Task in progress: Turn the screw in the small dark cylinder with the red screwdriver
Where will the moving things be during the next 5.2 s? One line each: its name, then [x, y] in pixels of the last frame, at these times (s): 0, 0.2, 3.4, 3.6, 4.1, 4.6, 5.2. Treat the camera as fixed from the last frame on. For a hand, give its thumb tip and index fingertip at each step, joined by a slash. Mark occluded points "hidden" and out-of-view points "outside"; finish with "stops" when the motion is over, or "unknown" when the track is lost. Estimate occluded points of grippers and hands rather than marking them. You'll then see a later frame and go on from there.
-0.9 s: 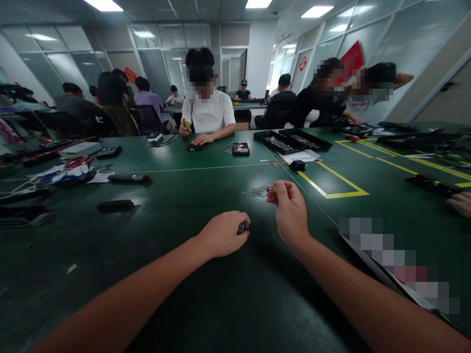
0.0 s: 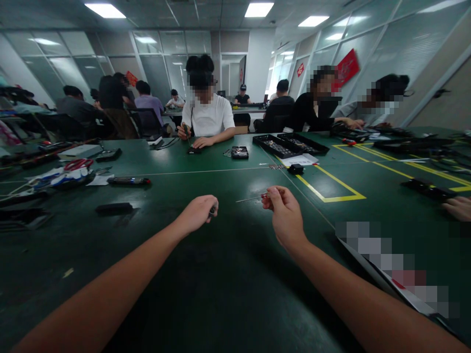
small dark cylinder with silver rim: [212, 211] [185, 204] hidden hidden hidden hidden [224, 213]
left hand: [217, 199]/[217, 211] [192, 191]/[191, 200] unknown
right hand: [270, 187]/[267, 192] [269, 188]/[267, 192] [263, 190]/[260, 196] [262, 190]/[260, 196] [261, 191]/[259, 197] [261, 191]/[259, 194] [271, 187]/[268, 190]

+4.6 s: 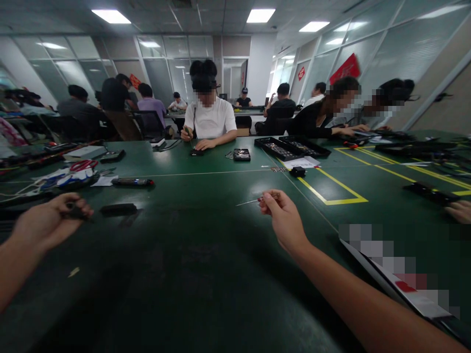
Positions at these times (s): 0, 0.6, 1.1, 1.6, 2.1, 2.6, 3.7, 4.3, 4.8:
small red screwdriver: [260, 200] [266, 196] [260, 207] [252, 209] [251, 213] [251, 214] [253, 207] [251, 211] [250, 210]
right hand: [264, 193]/[261, 196] [273, 189]/[270, 192] [266, 198]/[263, 201] [258, 205]/[255, 207] [257, 206]/[252, 207] [257, 208]/[252, 206] [262, 202]/[258, 203] [255, 208]/[252, 208] [256, 207]/[253, 207]

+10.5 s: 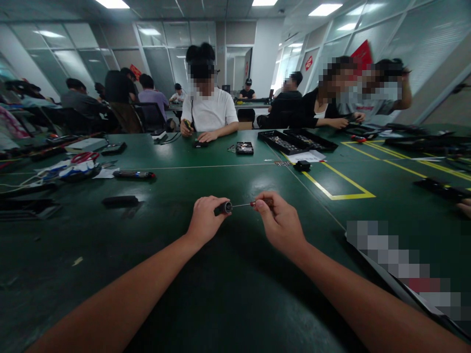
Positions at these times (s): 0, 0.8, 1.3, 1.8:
small dark cylinder with silver rim: [224, 208] [224, 209] [213, 198] [218, 215]
left hand: [228, 213]/[230, 201] [227, 213]/[229, 203] [214, 203]/[219, 196] [223, 219]/[225, 212]

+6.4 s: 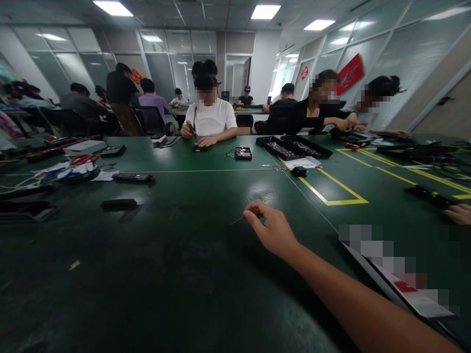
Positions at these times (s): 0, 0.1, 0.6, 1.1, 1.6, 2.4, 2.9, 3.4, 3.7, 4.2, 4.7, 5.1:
small dark cylinder with silver rim: hidden hidden hidden [107, 199] [230, 211] [229, 220] stops
small red screwdriver: [245, 217] [245, 217] [245, 216] [250, 207] [271, 205] [254, 208] [252, 217] stops
right hand: [246, 212]/[244, 215] [246, 212]/[244, 215] [246, 212]/[244, 214] [249, 208]/[249, 205] [274, 193]/[270, 199] [257, 204]/[256, 205] [261, 207]/[252, 216] [257, 209]/[249, 212] [254, 211]/[251, 207] [256, 212]/[251, 206] [259, 210]/[253, 206] [258, 210]/[251, 209]

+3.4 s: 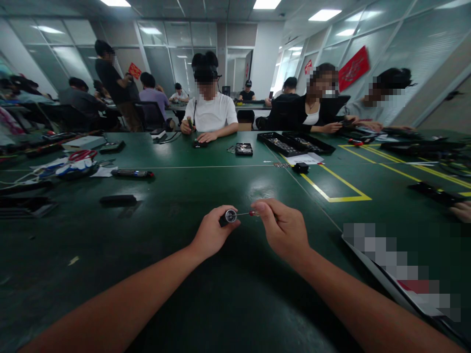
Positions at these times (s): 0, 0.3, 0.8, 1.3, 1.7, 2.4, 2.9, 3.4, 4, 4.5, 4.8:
small red screwdriver: [252, 213] [251, 210] [251, 210] [251, 211] [252, 212] [252, 208] [259, 199] [250, 208] stops
left hand: [238, 222]/[237, 212] [238, 221]/[237, 212] [238, 222]/[237, 212] [238, 222]/[237, 212] [238, 222]/[238, 212] [238, 223]/[238, 213] [233, 216]/[235, 204] [233, 217]/[233, 205] [231, 214]/[232, 205] stops
right hand: [258, 205]/[249, 208] [255, 207]/[251, 203] [256, 208]/[251, 202] [259, 206]/[253, 202] [259, 206]/[251, 205] [259, 204]/[255, 201] [266, 190]/[264, 197] [253, 204]/[251, 204] [251, 208]/[248, 205] [255, 204]/[253, 203] [256, 204]/[254, 205]

